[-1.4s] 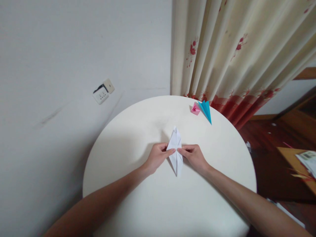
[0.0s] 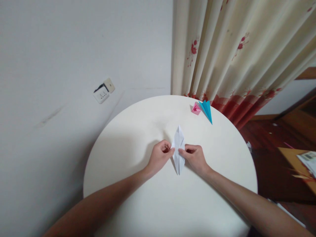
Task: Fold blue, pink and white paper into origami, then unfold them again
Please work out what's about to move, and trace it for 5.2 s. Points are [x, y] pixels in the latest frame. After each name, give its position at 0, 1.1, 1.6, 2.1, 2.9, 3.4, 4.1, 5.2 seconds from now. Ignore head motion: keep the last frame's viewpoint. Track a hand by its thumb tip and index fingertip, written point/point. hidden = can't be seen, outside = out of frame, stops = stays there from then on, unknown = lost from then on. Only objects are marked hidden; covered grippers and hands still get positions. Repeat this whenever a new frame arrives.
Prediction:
left hand: [176, 149]/[171, 151] [178, 149]/[177, 153] [177, 148]/[178, 151] [177, 149]/[177, 155] [178, 149]/[179, 154] [175, 145]/[176, 152] [179, 150]/[178, 154] [174, 148]/[177, 143]
right hand: [179, 150]/[181, 156] [179, 148]/[181, 158] [178, 149]/[177, 156] [176, 155]/[175, 159] [175, 155]/[177, 160] [174, 159]/[178, 162] [178, 150]/[181, 155] [178, 150]/[180, 158]

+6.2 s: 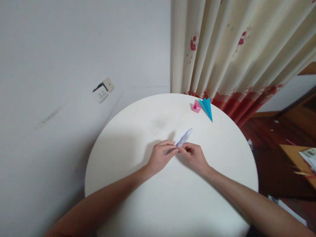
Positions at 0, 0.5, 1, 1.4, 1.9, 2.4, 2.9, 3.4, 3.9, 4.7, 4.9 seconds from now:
white origami paper crane: [181, 143] [180, 142] [177, 146] [177, 146] [177, 146] [177, 151] [176, 156] [179, 164] [178, 162] [175, 154] [177, 152]
left hand: [177, 150]/[180, 149] [176, 148]/[177, 148] [177, 148]/[176, 149] [177, 147]/[177, 150] [179, 148]/[177, 149] [178, 149]/[177, 152] [180, 152]/[180, 156] [185, 161]/[180, 166] [185, 160]/[178, 165] [179, 149]/[178, 154] [176, 146]/[176, 155]
right hand: [178, 148]/[178, 152] [179, 149]/[179, 153] [180, 147]/[180, 150] [180, 147]/[179, 148] [179, 146]/[181, 147] [180, 148]/[182, 154] [179, 146]/[181, 152] [190, 135]/[189, 142] [180, 147]/[179, 151] stops

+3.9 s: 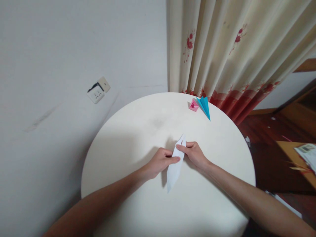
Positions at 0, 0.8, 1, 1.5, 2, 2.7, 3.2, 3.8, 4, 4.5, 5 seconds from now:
white origami paper crane: [176, 162] [173, 154] [175, 152] [177, 154] [176, 164] [175, 167] [175, 167] [174, 163] [175, 161] [174, 163] [177, 156]
left hand: [182, 160]/[175, 165] [176, 148]/[176, 153] [174, 145]/[174, 155] [175, 147]/[171, 157] [165, 140]/[167, 135] [165, 142]/[165, 135] [165, 144]/[164, 138] [166, 141]/[165, 137] [164, 137]/[168, 138] [169, 142]/[169, 147] [176, 151]/[174, 152]
right hand: [177, 147]/[177, 151] [175, 148]/[177, 153] [176, 145]/[179, 151] [176, 149]/[175, 154] [172, 159]/[173, 162] [172, 162]/[172, 166] [172, 163]/[172, 166] [171, 158]/[176, 163] [172, 157]/[175, 161] [171, 157]/[174, 162] [174, 150]/[176, 155]

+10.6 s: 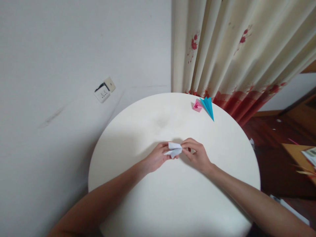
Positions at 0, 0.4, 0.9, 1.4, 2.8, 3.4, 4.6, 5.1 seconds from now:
white origami paper crane: [174, 149] [178, 139] [178, 139] [178, 139] [177, 141] [175, 142] [178, 144] [179, 143]
left hand: [177, 146]/[178, 150] [179, 145]/[177, 150] [177, 144]/[177, 143] [175, 143]/[175, 143] [179, 147]/[179, 146] [180, 147]/[180, 149] [178, 145]/[177, 150] [176, 144]/[176, 147]
right hand: [181, 149]/[178, 150] [181, 145]/[183, 149] [182, 144]/[184, 138] [183, 145]/[181, 145] [183, 147]/[185, 140] [181, 147]/[181, 150] [181, 146]/[181, 149] [183, 143]/[181, 147]

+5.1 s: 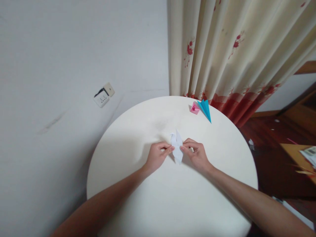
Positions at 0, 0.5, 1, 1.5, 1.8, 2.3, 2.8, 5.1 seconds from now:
white origami paper crane: [177, 146] [174, 150] [175, 152] [178, 125] [183, 114] [184, 111] stops
left hand: [174, 147]/[174, 151] [174, 147]/[173, 148] [175, 149]/[176, 151] [177, 122]/[176, 126] [182, 110]/[181, 112] [173, 106]/[173, 105] [166, 144]/[163, 132] unknown
right hand: [181, 147]/[180, 151] [179, 147]/[177, 148] [191, 135]/[186, 138] [198, 130]/[192, 133] [198, 128]/[193, 131] [194, 132]/[190, 132] [177, 144]/[176, 133] unknown

